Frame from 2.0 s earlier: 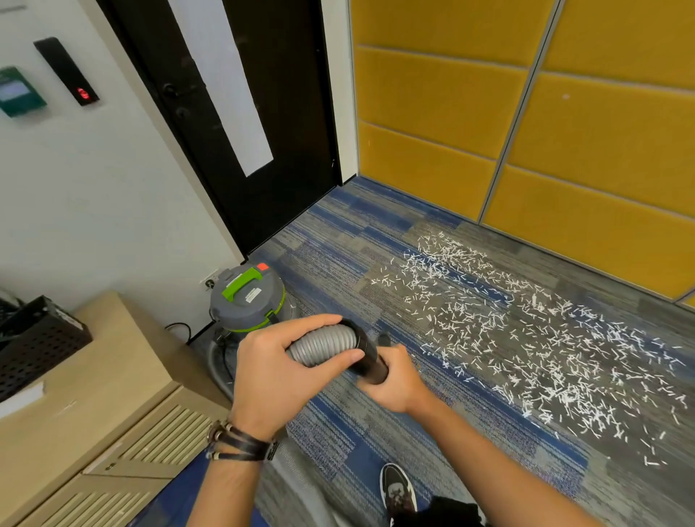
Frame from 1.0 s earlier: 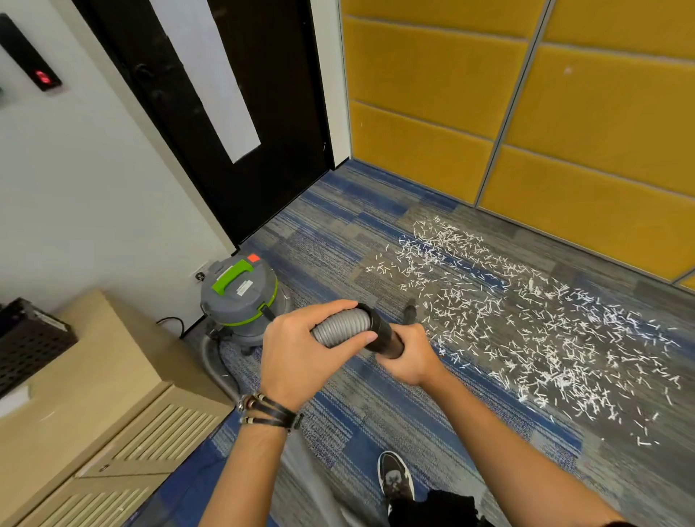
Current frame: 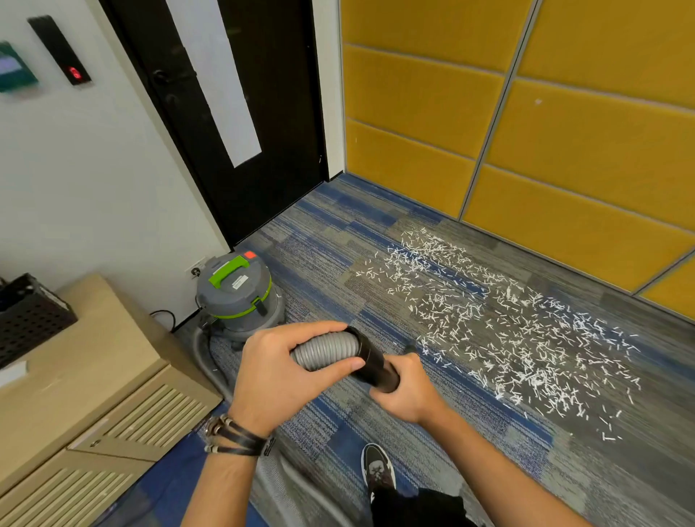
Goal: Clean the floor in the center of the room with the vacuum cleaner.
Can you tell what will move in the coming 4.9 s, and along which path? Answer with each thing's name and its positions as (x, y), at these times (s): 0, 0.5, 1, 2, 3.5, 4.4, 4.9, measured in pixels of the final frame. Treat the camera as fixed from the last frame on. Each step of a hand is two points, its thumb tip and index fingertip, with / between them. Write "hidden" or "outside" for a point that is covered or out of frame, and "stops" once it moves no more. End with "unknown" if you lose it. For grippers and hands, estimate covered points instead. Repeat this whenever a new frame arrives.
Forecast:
black vacuum wand with grey ribbed hose: (370, 360) (360, 389) (387, 429) (489, 454) (602, 440) (675, 458) outside
left hand: (360, 361)/(348, 324) (343, 402)/(327, 355) (373, 445)/(360, 400) (517, 481)/(480, 423) (663, 466)/(627, 420) outside outside
right hand: (369, 386)/(383, 388) (368, 417)/(377, 417) (379, 440)/(393, 443) (464, 471)/(477, 480) (551, 446)/(577, 453) (598, 461)/(635, 471) (681, 488)/outside

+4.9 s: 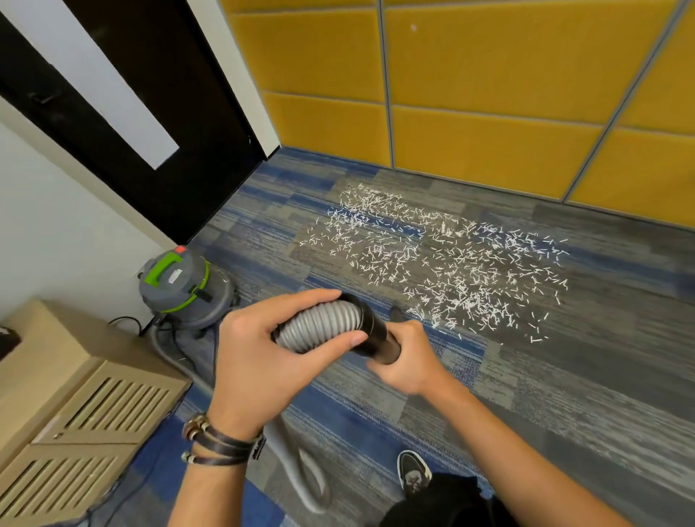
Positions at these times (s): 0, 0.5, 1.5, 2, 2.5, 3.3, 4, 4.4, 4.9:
black vacuum wand with grey ribbed hose: (374, 331) (376, 381) (389, 494) (431, 457) (420, 414) (462, 425) (463, 395) (473, 384) (495, 382)
left hand: (356, 329)/(335, 292) (360, 398)/(332, 351) outside/(326, 505) (415, 507)/(384, 444) (413, 447)/(382, 396) (458, 453)/(425, 403) (465, 422)/(434, 375) (470, 401)/(440, 355) (501, 395)/(463, 345)
right hand: (370, 354)/(384, 354) (377, 400)/(394, 403) (410, 477)/(421, 493) (439, 460)/(453, 468) (419, 420)/(431, 424) (463, 435)/(477, 442) (456, 402)/(466, 405) (472, 399)/(487, 405) (492, 405)/(507, 405)

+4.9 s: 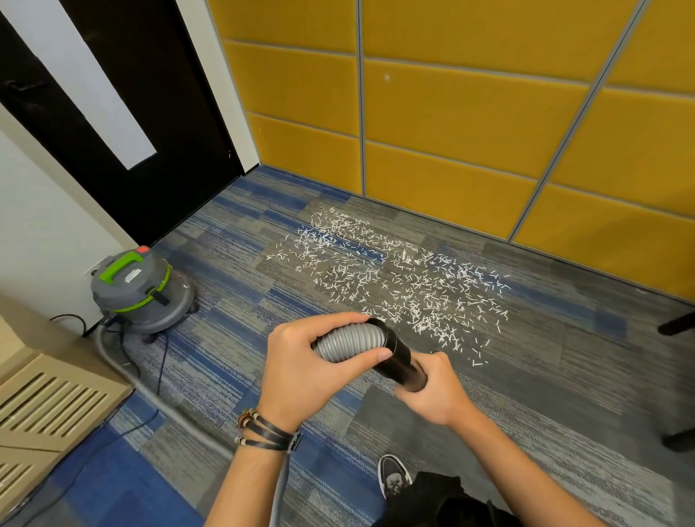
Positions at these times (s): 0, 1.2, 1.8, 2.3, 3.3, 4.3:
black vacuum wand with grey ribbed hose: (396, 355) (425, 340) (431, 337) (429, 342) (406, 300) (404, 282)
left hand: (386, 350)/(365, 314) (416, 329)/(393, 294) (426, 323)/(408, 293) (419, 326)/(402, 295) (399, 280)/(378, 254) (398, 263)/(379, 242)
right hand: (402, 386)/(412, 384) (421, 373)/(437, 372) (434, 369)/(444, 369) (431, 376)/(444, 374) (407, 336)/(423, 334) (403, 317)/(414, 310)

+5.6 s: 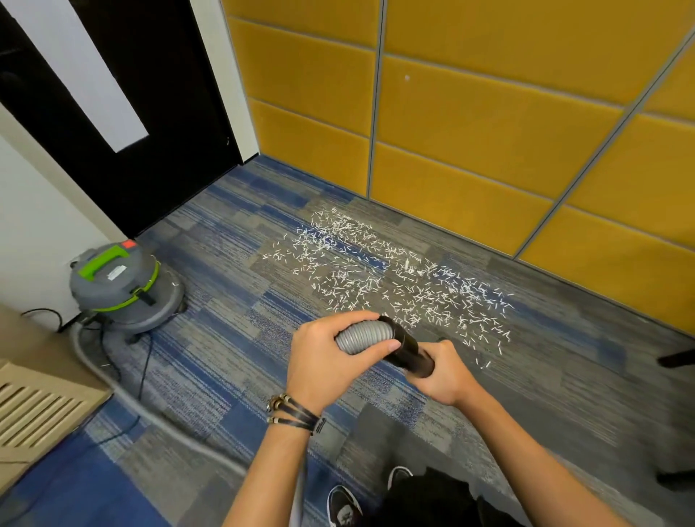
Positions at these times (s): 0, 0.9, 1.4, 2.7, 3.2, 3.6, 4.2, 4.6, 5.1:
black vacuum wand with grey ribbed hose: (406, 348) (474, 321) (470, 307) (425, 290) (417, 296) (391, 299) (319, 341) (307, 366) (309, 364)
left hand: (397, 340)/(379, 316) (475, 299)/(456, 275) (471, 289)/(459, 266) (426, 270)/(409, 247) (419, 278)/(402, 253) (392, 302)/(368, 252) (308, 342)/(289, 310) (285, 377)/(263, 336) (288, 375)/(264, 336)
right hand: (413, 372)/(417, 373) (471, 363)/(480, 359) (465, 342)/(471, 336) (421, 325)/(438, 321) (413, 330)/(425, 326) (388, 340)/(402, 336) (332, 370)/(342, 367) (323, 389)/(333, 387) (328, 385)/(334, 384)

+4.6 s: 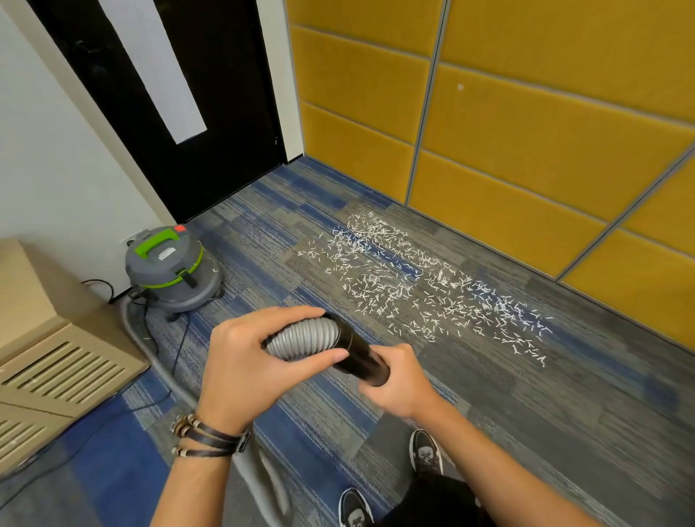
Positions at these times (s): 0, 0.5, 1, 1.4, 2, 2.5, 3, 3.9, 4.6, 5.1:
black vacuum wand with grey ribbed hose: (355, 350) (355, 349) (394, 324) (409, 310) (446, 304) (438, 292) (457, 271) (494, 223) (479, 186) (461, 169)
left hand: (342, 352)/(324, 312) (343, 352)/(322, 314) (391, 322)/(371, 287) (408, 301)/(387, 272) (451, 297)/(430, 263) (444, 281)/(425, 250) (473, 253)/(452, 225) (515, 201)/(493, 184) (490, 162)/(473, 148) (470, 136)/(458, 123)
right hand: (363, 378)/(374, 376) (366, 375)/(374, 374) (394, 353)/(403, 350) (413, 342)/(422, 339) (434, 336)/(448, 334) (436, 326)/(448, 322) (447, 306)/(460, 303) (477, 257)/(491, 254) (466, 221)/(476, 213) (449, 210)/(458, 205)

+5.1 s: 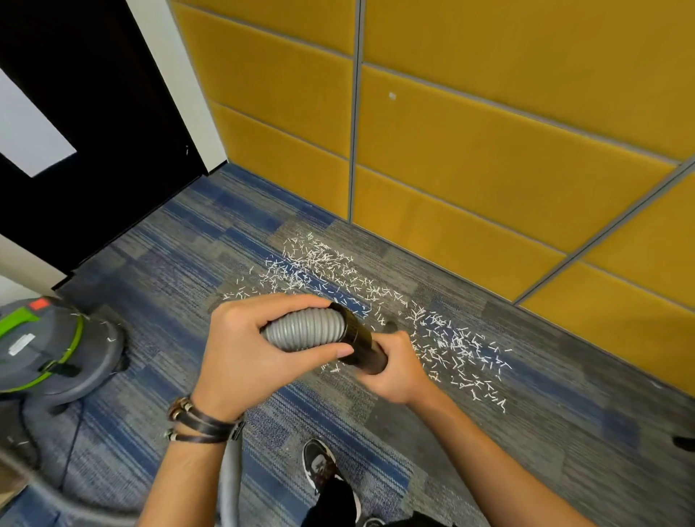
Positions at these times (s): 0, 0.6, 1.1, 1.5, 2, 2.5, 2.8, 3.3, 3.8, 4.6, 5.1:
black vacuum wand with grey ribbed hose: (357, 338) (311, 290) (335, 276) (376, 279) (411, 269) (434, 280) (436, 281) (422, 327) (426, 354) (390, 493) outside
left hand: (347, 346)/(328, 300) (283, 276)/(270, 234) (320, 260)/(303, 218) (373, 265)/(352, 234) (421, 257)/(395, 229) (451, 269)/(424, 237) (448, 269)/(420, 235) (440, 322)/(412, 283) (439, 357)/(409, 320) outside/(360, 485) outside
right hand: (355, 365)/(366, 365) (319, 326)/(329, 326) (336, 314)/(347, 310) (375, 313)/(382, 307) (404, 298)/(412, 294) (423, 316)/(439, 311) (424, 314)/(440, 311) (407, 355)/(421, 355) (417, 375)/(427, 374) (379, 498)/(401, 502) (379, 515)/(392, 524)

